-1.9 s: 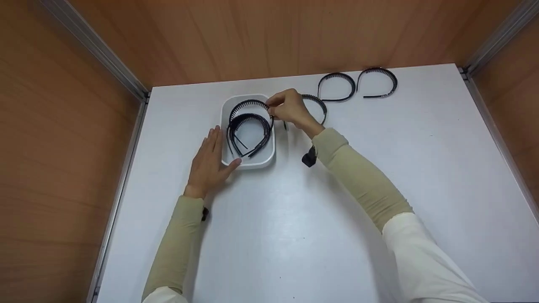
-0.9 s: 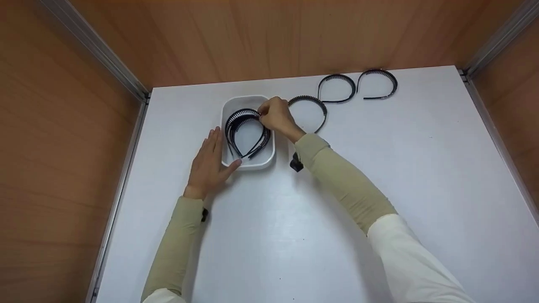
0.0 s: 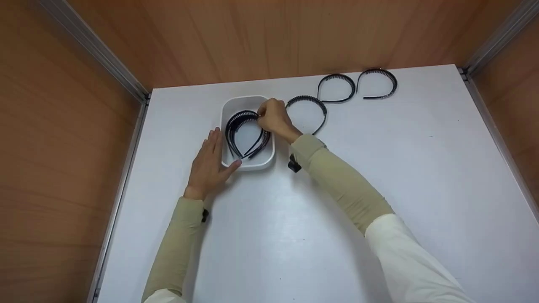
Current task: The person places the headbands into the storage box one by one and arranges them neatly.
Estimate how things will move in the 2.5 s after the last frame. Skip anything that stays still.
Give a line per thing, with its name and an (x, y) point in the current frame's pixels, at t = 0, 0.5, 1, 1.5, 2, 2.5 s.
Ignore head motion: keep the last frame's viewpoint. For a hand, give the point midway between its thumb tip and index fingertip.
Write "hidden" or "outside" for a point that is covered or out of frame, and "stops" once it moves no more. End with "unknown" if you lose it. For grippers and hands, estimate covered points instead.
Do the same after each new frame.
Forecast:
right hand: (256, 117) (256, 116) (258, 115) (264, 111) (280, 106) (297, 101)

